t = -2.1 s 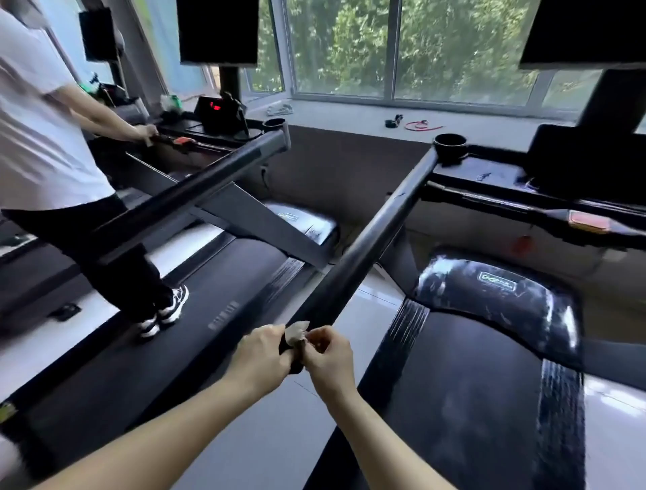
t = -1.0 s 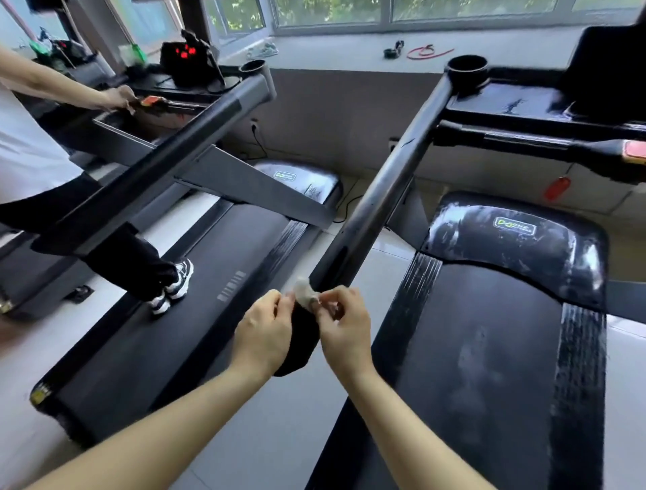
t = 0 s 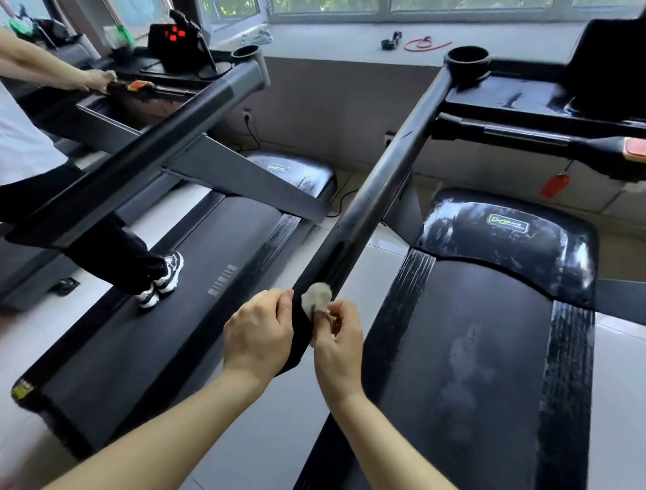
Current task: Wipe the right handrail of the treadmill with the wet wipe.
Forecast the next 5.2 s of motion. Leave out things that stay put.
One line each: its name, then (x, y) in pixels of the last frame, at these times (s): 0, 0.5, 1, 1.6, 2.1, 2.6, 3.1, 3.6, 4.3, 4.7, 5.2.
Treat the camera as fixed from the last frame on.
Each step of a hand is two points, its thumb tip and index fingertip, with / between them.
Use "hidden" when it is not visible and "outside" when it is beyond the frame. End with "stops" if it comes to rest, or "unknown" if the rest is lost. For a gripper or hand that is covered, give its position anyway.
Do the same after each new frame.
white wet wipe: (316, 299) (317, 332) (340, 308) (342, 268) (370, 225) (385, 230) (386, 229) (385, 199) (389, 211) (383, 226) (399, 197)
left hand: (282, 290)/(284, 310) (281, 289)/(284, 304) (279, 293)/(285, 304) (285, 292)/(292, 297) (344, 197)/(338, 197) (362, 201)/(352, 201) (361, 203)/(352, 202) (362, 202)/(354, 202) (359, 203)/(352, 203) (360, 204)/(353, 204) (369, 188)/(356, 185)
right hand: (319, 310)/(319, 318) (311, 344)/(310, 351) (322, 326)/(318, 320) (336, 281)/(336, 283) (362, 245)/(362, 239) (371, 245)/(371, 234) (373, 244)/(375, 234) (382, 207)/(380, 207) (389, 209)/(386, 211) (387, 226)/(384, 224) (399, 194)/(394, 197)

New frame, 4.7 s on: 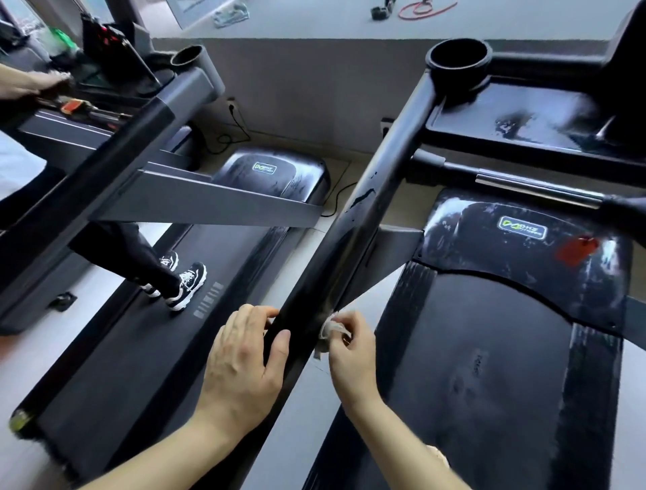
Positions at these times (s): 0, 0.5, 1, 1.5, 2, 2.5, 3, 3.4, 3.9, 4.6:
white wet wipe: (331, 330) (352, 287) (357, 209) (370, 207) (393, 210) (373, 193) (389, 158) (408, 182) (401, 173) (419, 116)
left hand: (282, 331)/(280, 319) (294, 308)/(283, 293) (338, 283)/(315, 256) (338, 283)/(314, 253) (339, 284)/(315, 254) (341, 283)/(317, 255) (341, 280)/(319, 255) (371, 211)/(347, 190) (381, 186)/(361, 174) (379, 188)/(363, 172)
right hand: (338, 327)/(330, 330) (353, 282)/(346, 289) (367, 217)/(370, 219) (372, 211)/(371, 216) (383, 209)/(384, 210) (381, 194)/(382, 197) (401, 163)/(400, 168) (406, 181)/(400, 190) (405, 170)/(403, 162) (423, 121)/(424, 125)

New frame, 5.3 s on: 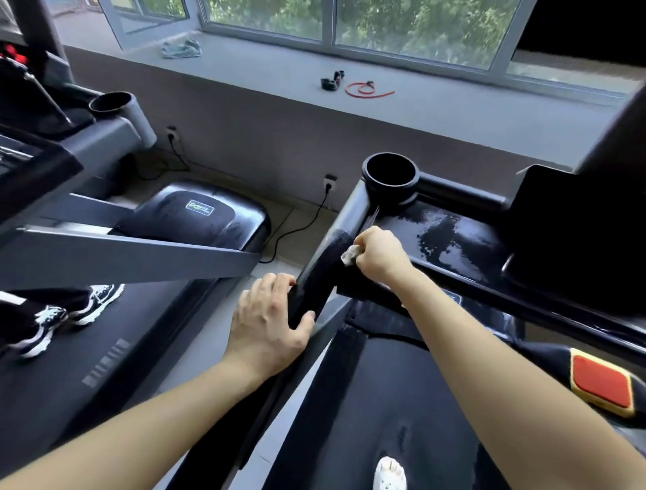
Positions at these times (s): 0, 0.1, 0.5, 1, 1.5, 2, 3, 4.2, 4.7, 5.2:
white wet wipe: (351, 255) (353, 257) (358, 273) (356, 279) (356, 225) (361, 216) (345, 264) (357, 273) (340, 289) (356, 277)
left hand: (308, 312)/(292, 291) (308, 312)/(292, 291) (309, 311)/(291, 296) (310, 311)/(294, 295) (343, 289)/(325, 272) (346, 286)/(323, 271) (324, 298)/(325, 275) (359, 286)/(360, 276) (334, 286)/(342, 290) (355, 302)/(356, 292)
right hand: (363, 252)/(359, 262) (364, 256)/(359, 266) (372, 272)/(376, 273) (375, 272)/(376, 276) (356, 237)/(352, 233) (349, 260)/(349, 228) (366, 271)/(361, 273) (372, 282)/(363, 282) (387, 296)/(370, 274) (394, 304)/(371, 274)

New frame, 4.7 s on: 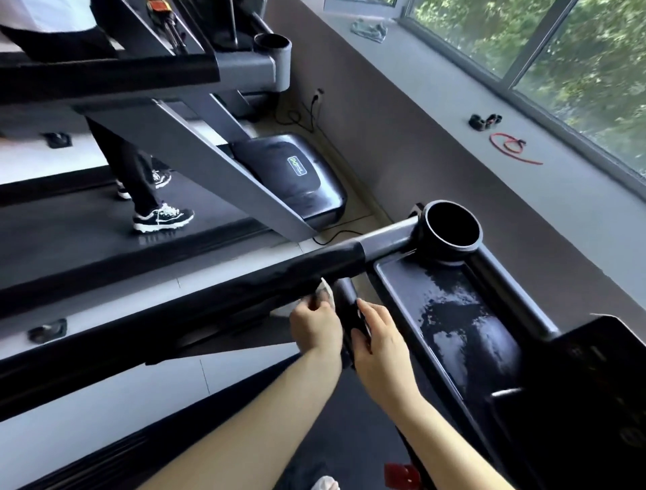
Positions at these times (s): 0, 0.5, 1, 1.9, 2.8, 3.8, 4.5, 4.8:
white wet wipe: (324, 294) (343, 293) (364, 293) (354, 310) (340, 317) (360, 353) (372, 365) (347, 338)
left hand: (320, 288)/(326, 297) (333, 317)/(343, 310) (352, 282)/(346, 289) (348, 312)/(358, 294) (312, 328)/(320, 326) (342, 297)/(341, 311) (340, 296)/(341, 313) (339, 297)/(341, 316)
right hand: (356, 329)/(357, 300) (358, 341)/(357, 300) (359, 341)/(356, 302) (369, 312)/(367, 308) (334, 329)/(334, 332) (362, 366)/(358, 369) (364, 384)/(360, 387) (358, 346)/(363, 338)

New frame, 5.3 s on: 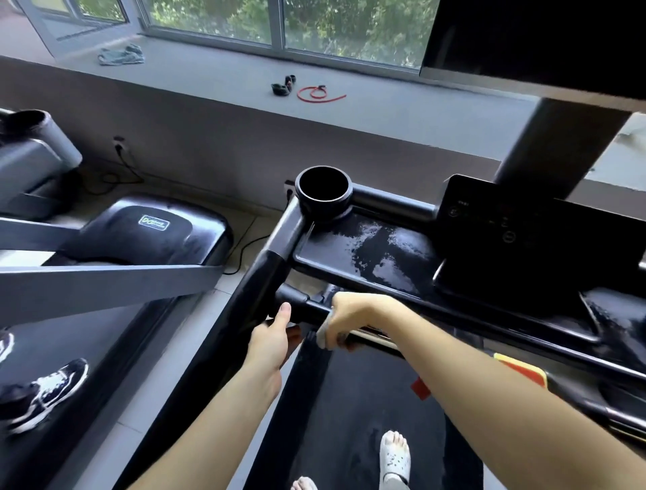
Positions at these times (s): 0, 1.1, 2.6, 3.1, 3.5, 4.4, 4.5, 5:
white wet wipe: (324, 332) (401, 353) (450, 379) (473, 367) (488, 360) (542, 378) (523, 369) (547, 401)
left hand: (287, 303)/(299, 317) (324, 342)/(324, 308) (323, 331)/(324, 303) (340, 335)/(330, 307) (452, 381)/(448, 346) (433, 377)/(439, 351) stops
right hand: (331, 345)/(329, 347) (414, 366)/(406, 358) (462, 393)/(468, 347) (475, 367)/(459, 336) (493, 358)/(493, 360) (550, 383)/(538, 385) (526, 374)/(525, 372) (550, 391)/(576, 384)

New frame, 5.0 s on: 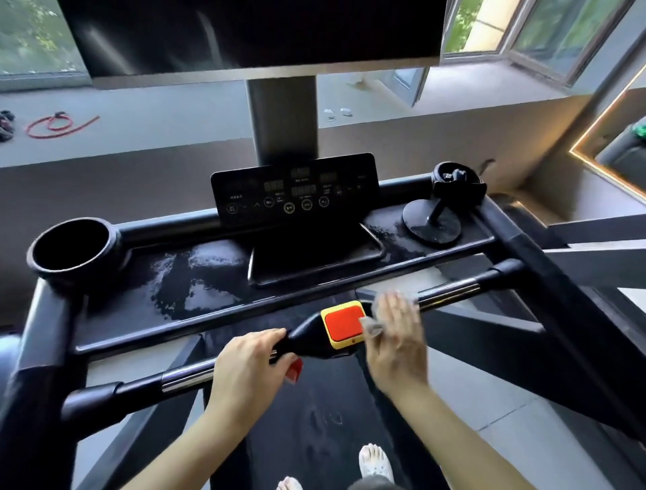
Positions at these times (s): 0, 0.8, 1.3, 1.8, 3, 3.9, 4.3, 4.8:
white wet wipe: (373, 323) (333, 337) (313, 339) (383, 327) (353, 297) (278, 334) (367, 330) (401, 330)
right hand: (369, 316)/(385, 296) (334, 361)/(331, 322) (306, 371)/(307, 333) (378, 323)/(363, 326) (354, 293)/(365, 309) (280, 324)/(292, 334) (381, 322)/(363, 299) (405, 336)/(401, 325)

